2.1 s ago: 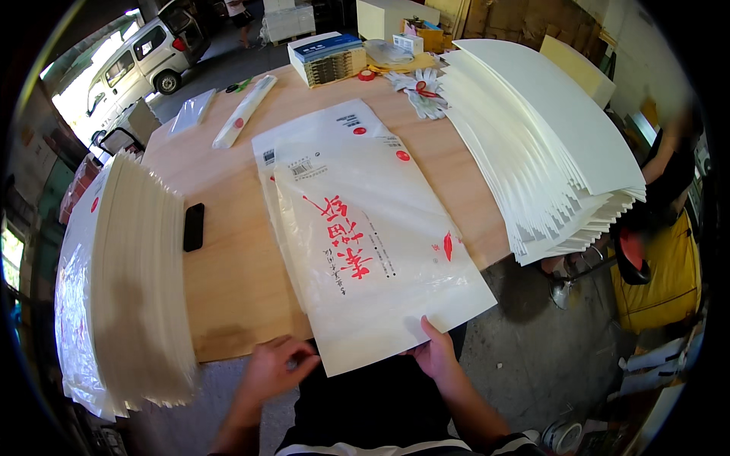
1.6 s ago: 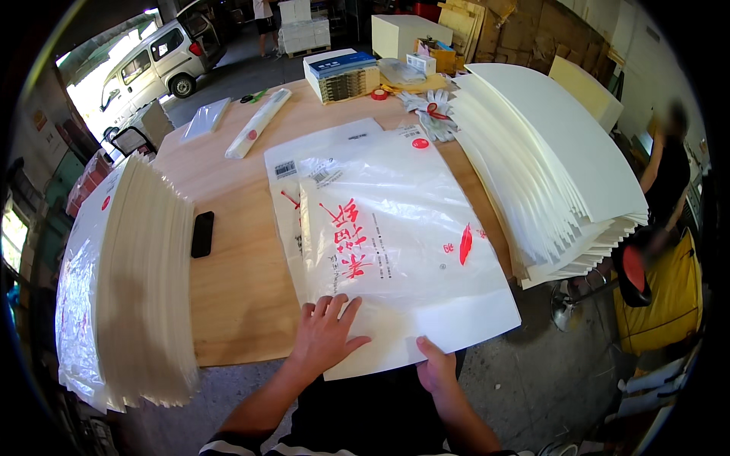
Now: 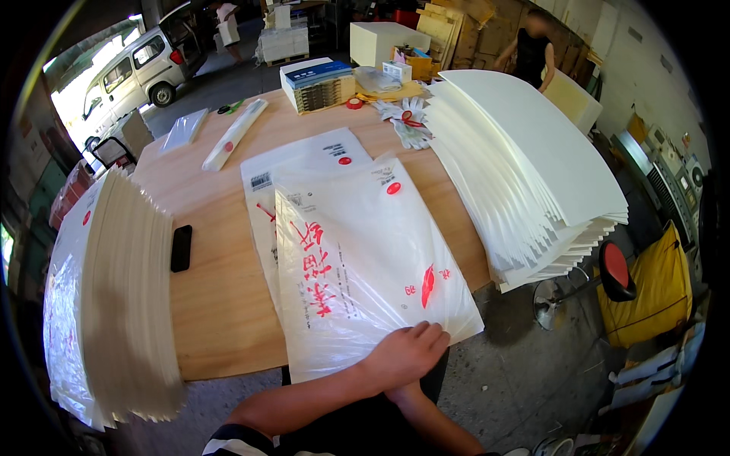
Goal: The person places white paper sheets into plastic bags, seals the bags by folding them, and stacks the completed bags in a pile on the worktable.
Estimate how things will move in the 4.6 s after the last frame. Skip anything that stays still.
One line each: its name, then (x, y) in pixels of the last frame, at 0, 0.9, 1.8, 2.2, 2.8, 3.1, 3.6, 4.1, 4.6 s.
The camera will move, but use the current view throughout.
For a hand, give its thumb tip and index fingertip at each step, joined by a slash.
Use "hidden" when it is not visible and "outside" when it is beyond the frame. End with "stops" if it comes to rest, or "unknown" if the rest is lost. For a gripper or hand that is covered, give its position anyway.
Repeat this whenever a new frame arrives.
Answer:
clear plastic bag with red lettering: (365, 264) (372, 257) (365, 252) (371, 256) (375, 251) (375, 251) (385, 250) stops
white paper sheets: (370, 271) (372, 257) (367, 254) (372, 253) (377, 248) (376, 251) (386, 249) stops
left hand: (429, 349)/(434, 338) (299, 378)/(298, 350) (438, 324)/(440, 320) (435, 349)/(439, 340) (327, 368)/(330, 361) (345, 305)/(342, 278) (354, 357)/(356, 321) (351, 358)/(352, 354) (352, 329)/(352, 295)
right hand: (393, 348)/(394, 333) (397, 325)/(403, 308) (404, 324)/(395, 315) (400, 322)/(394, 312) (409, 305)/(405, 295) (437, 317)/(446, 304) (441, 331)/(469, 306) (466, 312)/(470, 311) (469, 315)/(471, 313)

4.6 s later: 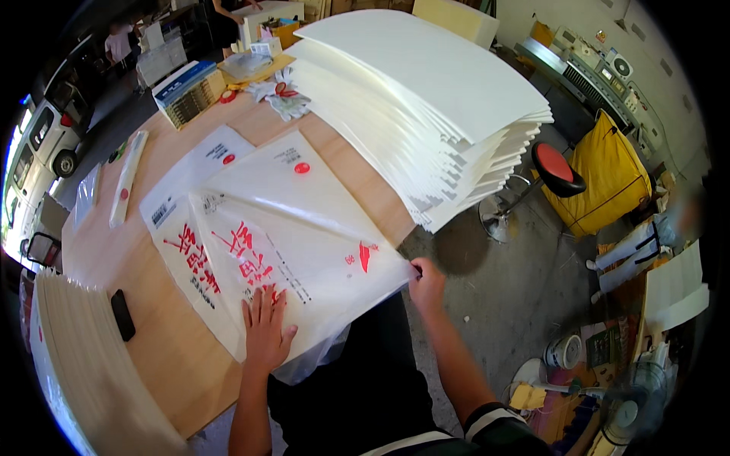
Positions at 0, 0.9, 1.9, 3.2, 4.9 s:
clear plastic bag with red lettering: (297, 239) (301, 248) (296, 261) hidden hidden
white paper sheets: (297, 237) (301, 246) (294, 255) hidden hidden
left hand: (295, 327)/(281, 294) (301, 336)/(287, 305) (256, 373)/(244, 357) unknown
right hand: (410, 266)/(411, 264) (425, 300)/(433, 289) (426, 280)/(425, 277) unknown

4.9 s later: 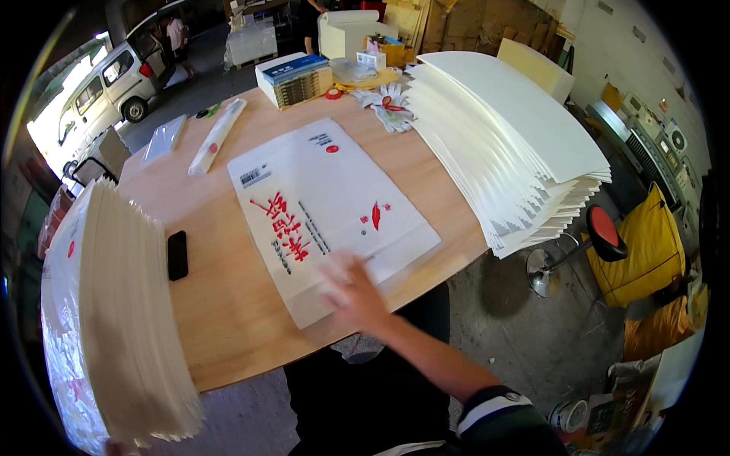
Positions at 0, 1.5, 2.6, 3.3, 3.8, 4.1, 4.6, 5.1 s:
clear plastic bag with red lettering: (326, 214) (331, 197) (335, 216) (343, 211) (344, 231) (275, 141) (352, 185) (339, 211)
left hand: (132, 443)/(117, 429) (356, 264)/(355, 254) (312, 239)/(316, 231) (285, 242)/(276, 223) (277, 246)/(267, 232) (179, 203)/(176, 188) (226, 228)/(224, 217) (241, 235)/(242, 229)
right hand: (323, 297)/(319, 270) (402, 242)/(395, 231) (376, 243)/(369, 236) (390, 236)/(390, 228) (393, 240)/(394, 226) (392, 191)/(388, 162) (368, 213)/(355, 193) (385, 233)/(374, 215)

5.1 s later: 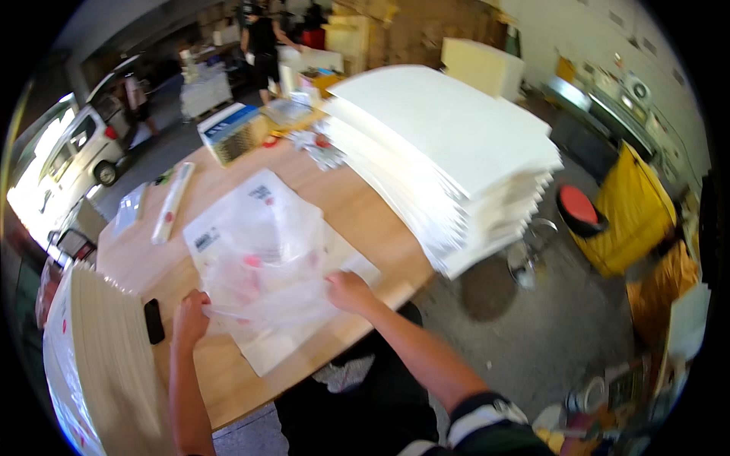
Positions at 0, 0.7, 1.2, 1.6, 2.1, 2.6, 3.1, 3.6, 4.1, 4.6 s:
clear plastic bag with red lettering: (265, 262) (259, 261) (293, 262) (285, 264) stops
white paper sheets: (447, 123) (447, 123) (447, 123) (435, 117) (435, 188) (384, 225) (333, 200) (273, 197) (417, 200) (507, 252)
left hand: (192, 293)/(192, 286) (243, 250)/(247, 241) (281, 291)/(286, 260) (375, 367)/(383, 343) (348, 223)/(391, 227) (318, 264)/(323, 227) (269, 288)/(250, 250) (392, 367)/(379, 333) (402, 375)/(358, 310) (409, 389)/(388, 345)
right hand: (320, 272)/(307, 256) (312, 287)/(327, 252) (379, 291)/(394, 259) (469, 194)/(471, 180) (447, 313)/(440, 300) (525, 232)/(523, 217) (476, 257)/(458, 230) (388, 370)/(398, 326) (435, 330)/(430, 325) (493, 360)/(497, 342)

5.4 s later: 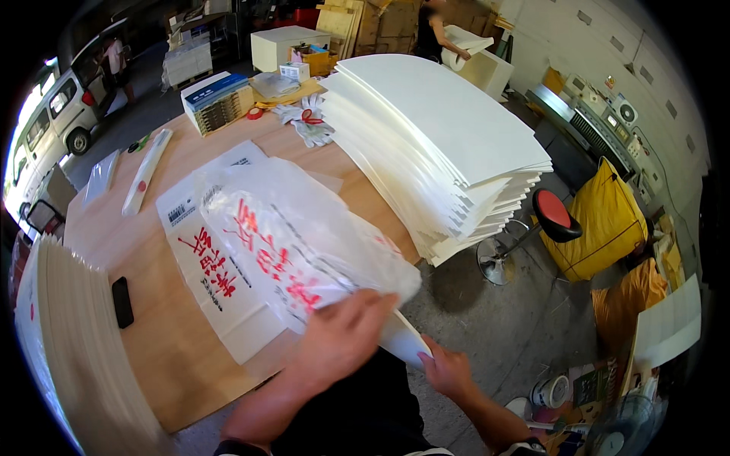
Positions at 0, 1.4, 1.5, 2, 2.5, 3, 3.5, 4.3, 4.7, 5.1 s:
clear plastic bag with red lettering: (302, 239) (254, 264) (250, 272) (275, 279) (265, 286) (259, 276) (264, 269) (259, 267) (263, 266) (265, 267)
white paper sheets: (336, 268) (294, 278) (292, 284) (301, 286) (293, 288) (290, 277) (288, 273) (281, 270) (285, 272) (290, 270)
left hand: (370, 318)/(388, 300) (271, 380)/(263, 364) (266, 382)/(257, 373) (256, 384)/(257, 375) (263, 389)/(261, 380) (265, 389)/(266, 382) (266, 384)/(265, 380) (279, 362)/(273, 351) (300, 347)/(296, 347) (317, 351)/(320, 337)
right hand: (421, 358)/(425, 338) (347, 261)/(345, 254) (343, 269)/(344, 252) (387, 278)/(360, 274) (361, 352)/(354, 333) (354, 334)/(351, 311) (346, 324)/(344, 304) (342, 317)/(335, 307) (344, 320)/(336, 310) (339, 335)/(335, 313)

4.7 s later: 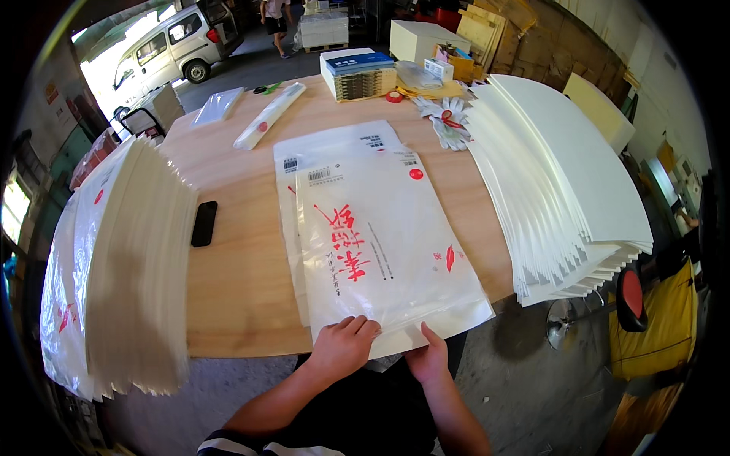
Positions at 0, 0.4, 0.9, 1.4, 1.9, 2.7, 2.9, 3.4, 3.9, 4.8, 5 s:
clear plastic bag with red lettering: (384, 245) (389, 247) (398, 251) (399, 246) (396, 255) (396, 253) (398, 247) (396, 268) (393, 277) (393, 274) (398, 269)
white paper sheets: (388, 258) (395, 258) (401, 254) (400, 247) (396, 252) (397, 249) (398, 245) (396, 264) (393, 274) (394, 271) (399, 266)
left hand: (376, 334)/(372, 332) (391, 343)/(401, 332) (373, 368)/(375, 347) (320, 362)/(321, 359) (329, 335)/(334, 327) (342, 329)/(336, 306) (332, 329)/(328, 307) (327, 340)/(324, 322) (325, 345)/(322, 330) (322, 344)/(320, 326) (325, 343)/(323, 323)
right hand: (424, 324)/(418, 312) (414, 337)/(418, 315) (423, 330)/(425, 314) (426, 319)/(426, 304) (441, 316)/(431, 306) (487, 306)/(482, 308) (489, 309)/(484, 311) (488, 346)/(484, 351) (471, 371)/(491, 345) (481, 374)/(485, 380) (493, 340)/(486, 343)

